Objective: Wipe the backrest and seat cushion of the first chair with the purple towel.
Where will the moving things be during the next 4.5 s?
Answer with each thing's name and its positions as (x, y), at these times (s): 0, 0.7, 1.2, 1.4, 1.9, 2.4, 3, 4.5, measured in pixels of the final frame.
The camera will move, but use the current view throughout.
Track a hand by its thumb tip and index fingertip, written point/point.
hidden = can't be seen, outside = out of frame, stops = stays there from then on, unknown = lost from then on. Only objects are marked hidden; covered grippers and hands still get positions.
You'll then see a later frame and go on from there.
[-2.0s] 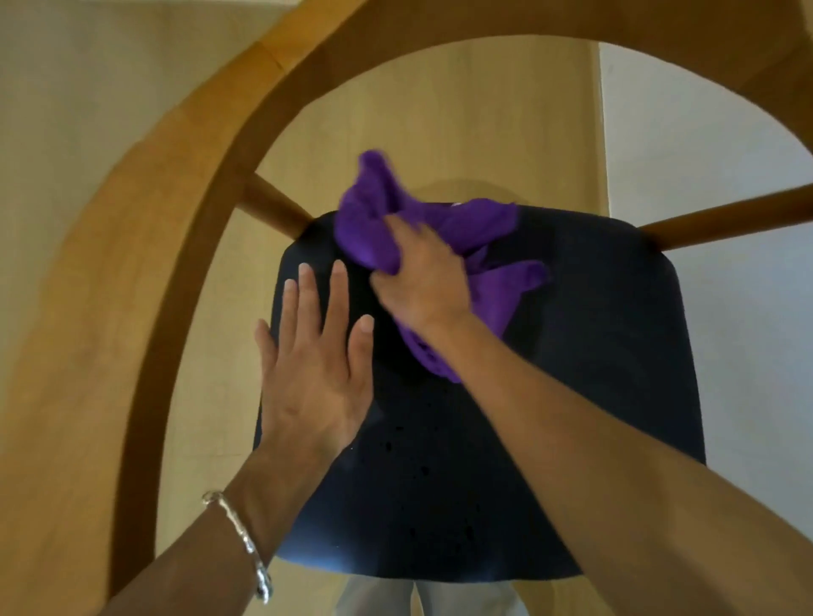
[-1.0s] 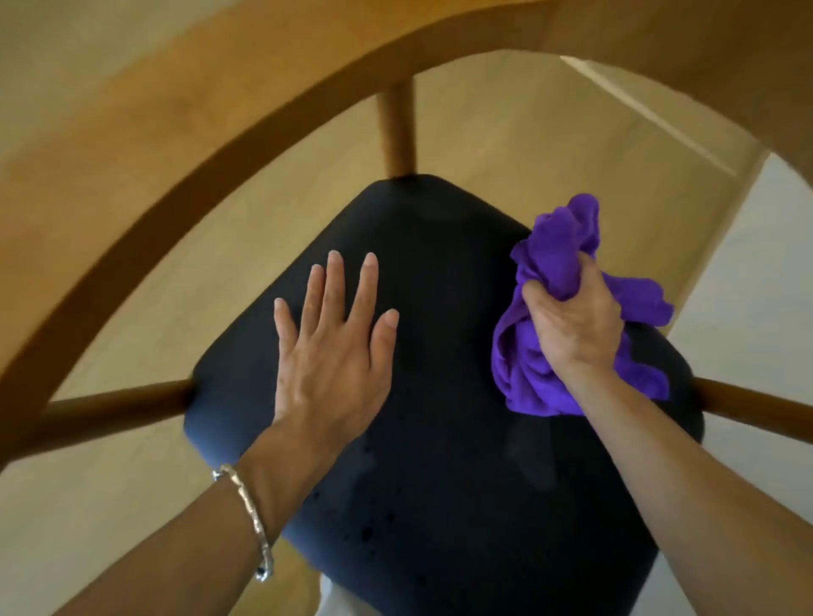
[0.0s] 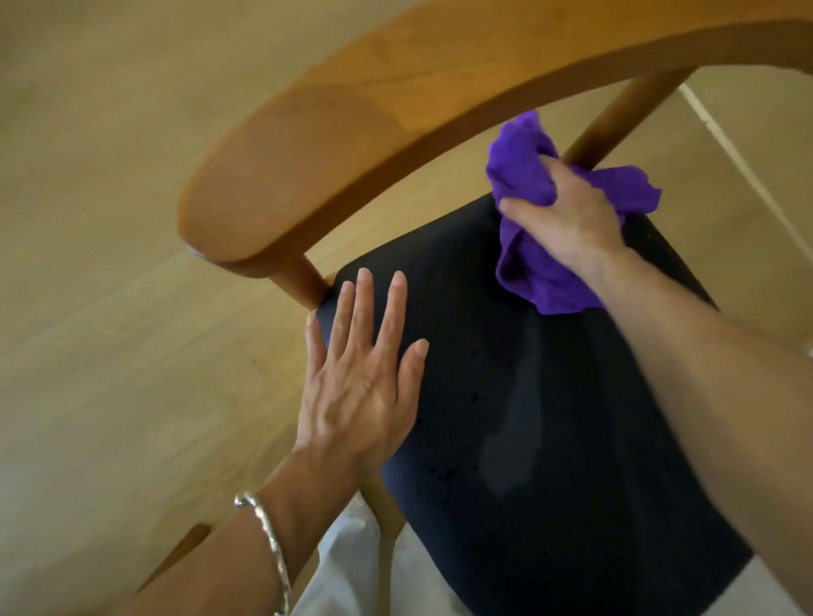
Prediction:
purple towel: (556, 218) (436, 271) (408, 353) (610, 213) (503, 320) (662, 260) (731, 355) (768, 415)
left hand: (416, 336)/(391, 269) (302, 392)/(274, 321) (367, 368)/(334, 289) (441, 325)/(412, 249) (482, 332)/(461, 251) (580, 278)/(562, 201) (701, 277)/(696, 211) (691, 246)/(690, 200)
right hand: (500, 192)/(515, 167) (364, 274)/(377, 245) (373, 372)/(363, 323) (587, 208)/(596, 151) (411, 372)/(417, 329) (602, 254)/(638, 209) (703, 353)/(719, 325) (735, 387)/(764, 382)

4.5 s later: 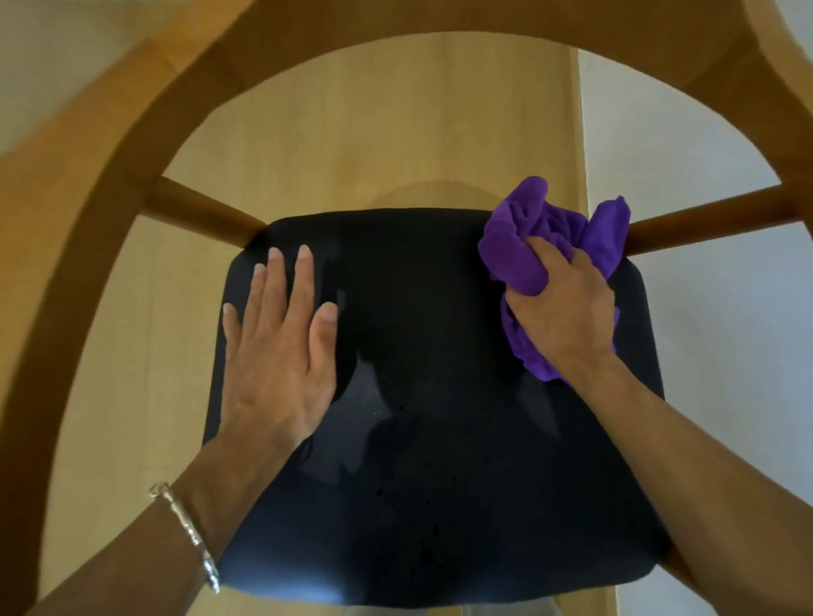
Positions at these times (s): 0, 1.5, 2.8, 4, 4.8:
purple towel: (546, 260) (520, 257) (609, 277) (628, 507) (572, 345)
left hand: (323, 305)/(298, 247) (386, 272)/(354, 211) (588, 286)/(596, 227) (569, 361)/(613, 319) (559, 330)/(608, 307)
right hand: (509, 269)/(524, 235) (496, 256)/(496, 235) (585, 271)/(607, 249) (620, 485)/(668, 492) (542, 339)/(591, 339)

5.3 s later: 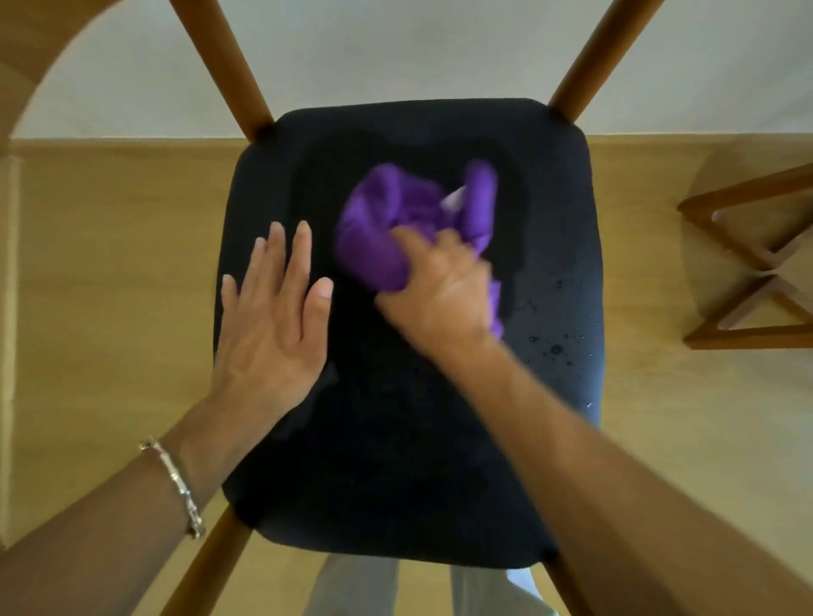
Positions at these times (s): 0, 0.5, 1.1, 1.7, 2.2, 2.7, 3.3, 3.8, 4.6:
purple towel: (417, 235) (358, 279) (395, 205) (415, 210) (411, 452) (435, 450) (454, 409) (481, 242) (527, 324)
left hand: (323, 277)/(298, 219) (290, 289)/(268, 232) (311, 280)/(289, 219) (325, 346)/(308, 288) (347, 340)/(327, 274) (357, 345)/(341, 284) (398, 327)/(378, 259) (440, 328)/(419, 263) (518, 253)/(493, 184)
right hand: (385, 285)/(400, 228) (345, 338)/(350, 247) (391, 233)/(383, 179) (415, 237)/(409, 182) (432, 495)/(399, 436) (439, 524)/(418, 458) (450, 463)/(435, 404) (474, 258)/(467, 209) (513, 370)/(507, 316)

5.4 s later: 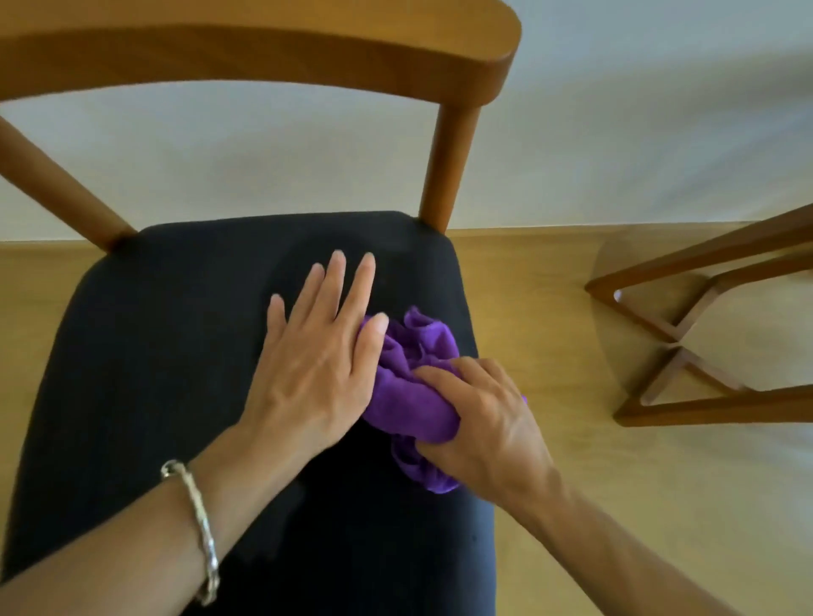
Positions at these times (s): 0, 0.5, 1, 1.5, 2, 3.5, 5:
purple towel: (419, 394) (444, 300) (446, 272) (480, 427) (448, 474) outside (366, 549)
left hand: (376, 317)/(365, 249) (424, 276)/(405, 215) (443, 247)/(428, 188) (444, 385)/(419, 321) (415, 489)/(397, 409) outside/(411, 615) (322, 481)/(375, 403)
right hand: (417, 433)/(409, 377) (435, 314)/(439, 269) (424, 259)/(429, 226) (479, 440)/(461, 386) (452, 524)/(448, 453) outside (353, 519)/(367, 476)

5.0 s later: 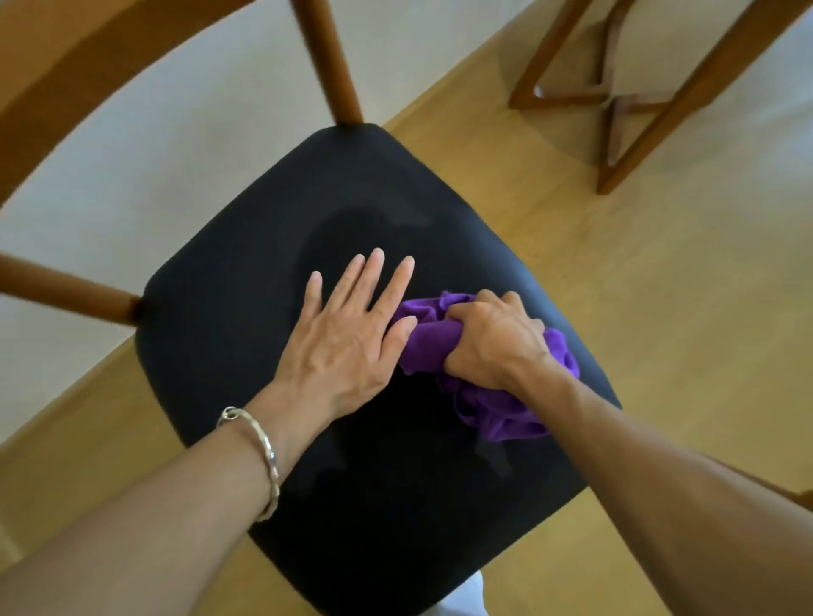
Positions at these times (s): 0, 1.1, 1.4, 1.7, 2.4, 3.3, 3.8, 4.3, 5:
purple towel: (470, 362) (503, 374) (587, 364) (559, 416) (498, 474) (404, 551) (387, 419) (484, 294) (440, 276)
left hand: (407, 317)/(404, 252) (458, 364)/(481, 303) (504, 356)/(546, 304) (478, 341)/(527, 298) (460, 427)/(509, 396) (371, 509)/(421, 472) (366, 365)/(408, 319) (380, 250)/(410, 194) (346, 235)/(373, 182)
right hand: (448, 350)/(437, 324) (456, 372)/(498, 352) (561, 362)/(608, 348) (538, 402)/(575, 403) (477, 459)/(527, 467) (387, 525)/(436, 549) (340, 418)/(389, 411) (460, 290)/(498, 275) (405, 292)/(444, 273)

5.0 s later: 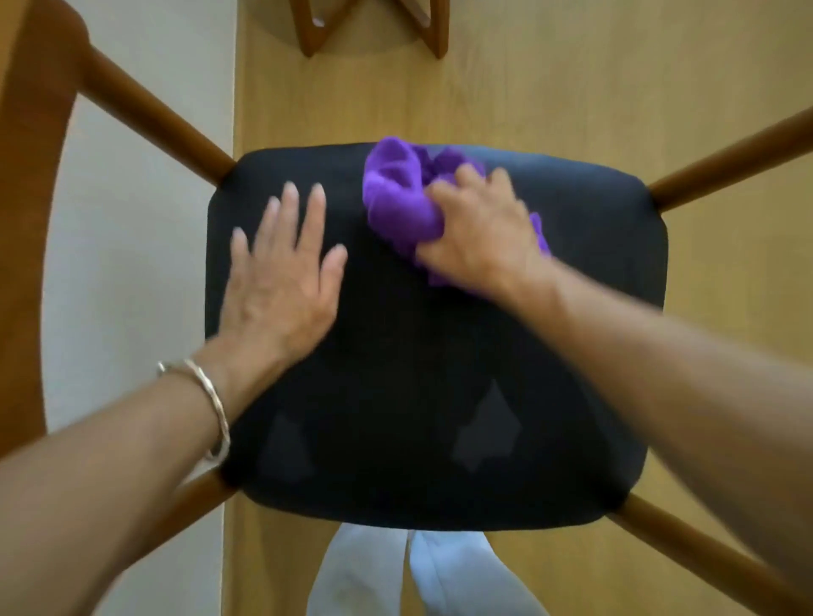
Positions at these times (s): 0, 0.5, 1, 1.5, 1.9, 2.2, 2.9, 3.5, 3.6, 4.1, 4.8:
purple towel: (432, 210) (397, 201) (407, 411) (423, 427) (467, 178) (463, 386) (531, 370) (497, 324) (482, 406) (418, 260) (393, 416)
left hand: (338, 248)/(313, 188) (292, 208)/(268, 144) (335, 379)/(322, 339) (359, 393)/(346, 354) (332, 174)/(308, 108) (403, 358)/(384, 305) (478, 378)/(469, 325) (368, 269)/(353, 213) (361, 284)/(348, 229) (341, 288)/(326, 228) (300, 280)/(283, 221)
right hand: (420, 248)/(430, 205) (396, 215)/(402, 171) (399, 462)/(396, 414) (390, 506)/(382, 450) (455, 183)/(473, 142) (452, 457)/(461, 407) (513, 402)/(532, 375) (486, 361)/(511, 317) (456, 446)/(471, 395) (413, 314)/(417, 268) (383, 476)/(376, 369)

